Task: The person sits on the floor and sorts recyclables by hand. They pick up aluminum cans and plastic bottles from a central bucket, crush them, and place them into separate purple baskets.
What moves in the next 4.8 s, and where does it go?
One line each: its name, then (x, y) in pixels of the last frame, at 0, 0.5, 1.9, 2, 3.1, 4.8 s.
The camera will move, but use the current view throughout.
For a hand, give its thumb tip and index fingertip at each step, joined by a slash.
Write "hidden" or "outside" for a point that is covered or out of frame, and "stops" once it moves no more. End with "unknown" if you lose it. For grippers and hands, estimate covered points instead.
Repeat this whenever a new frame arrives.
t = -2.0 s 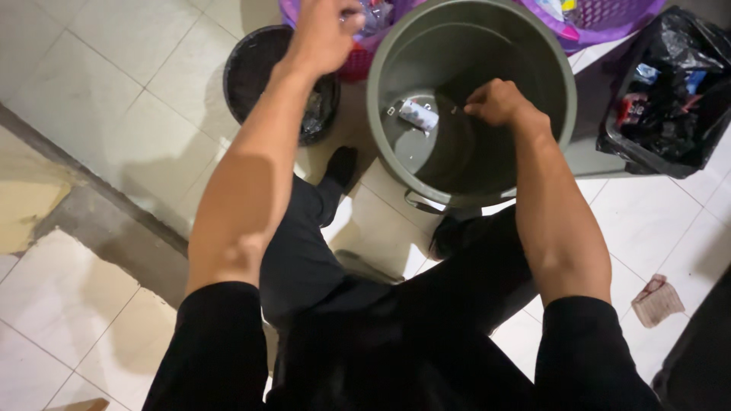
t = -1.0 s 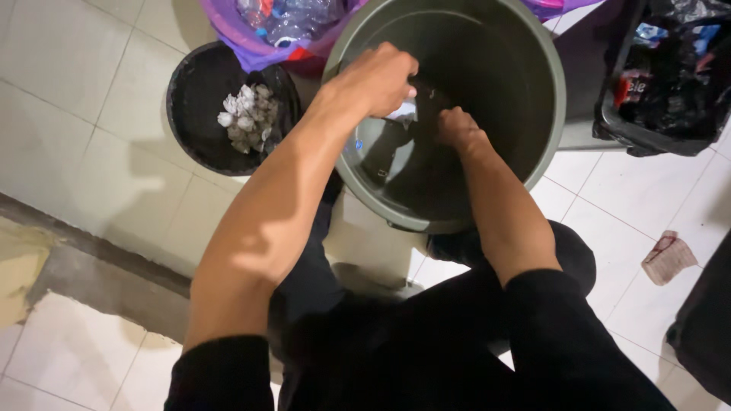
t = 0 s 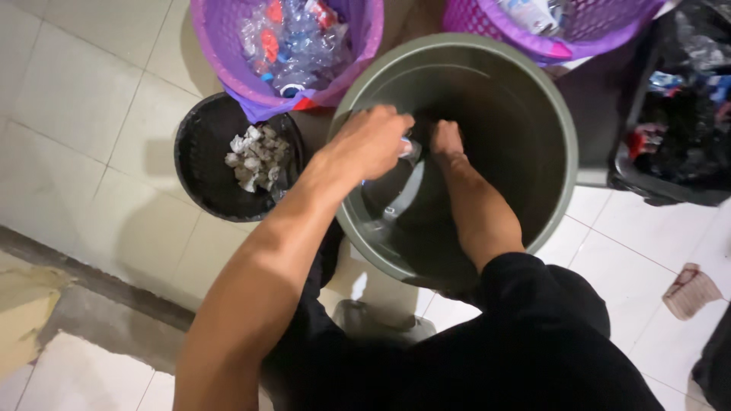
tiny pale scrap: (431, 124) (430, 121) (455, 105) (457, 103) hidden hidden
left hand: (408, 148)/(408, 130) (391, 110)/(405, 93) (450, 99)/(451, 95) (450, 90)/(449, 87) (466, 95)/(468, 101) unknown
right hand: (433, 128)/(435, 132) (440, 120)/(437, 112) (453, 99)/(458, 98) (457, 103)/(463, 93) (465, 99)/(457, 103) (451, 163)/(452, 153)

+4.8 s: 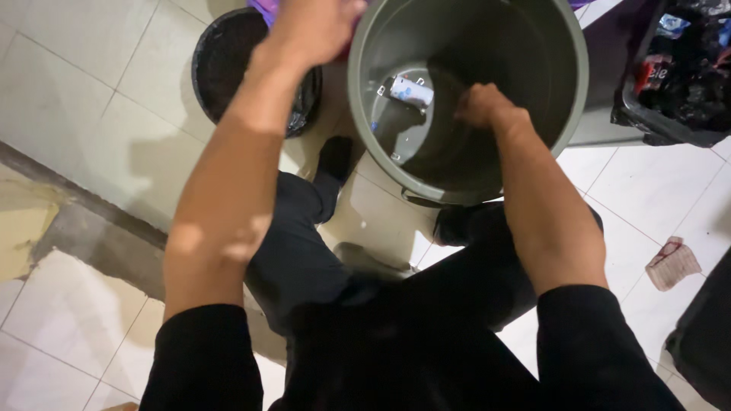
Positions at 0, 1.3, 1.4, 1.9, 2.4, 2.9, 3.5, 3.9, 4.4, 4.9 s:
white aluminum drink can: (411, 92) (411, 92) (411, 92) (468, 40) (464, 16) outside outside outside outside outside
right hand: (459, 113)/(461, 106) (434, 103)/(436, 91) (446, 100)/(445, 83) (477, 76)/(471, 43) (472, 68)/(465, 18) (462, 58)/(469, 2) (467, 36)/outside (492, 5)/outside (484, 17)/outside (495, 1)/outside

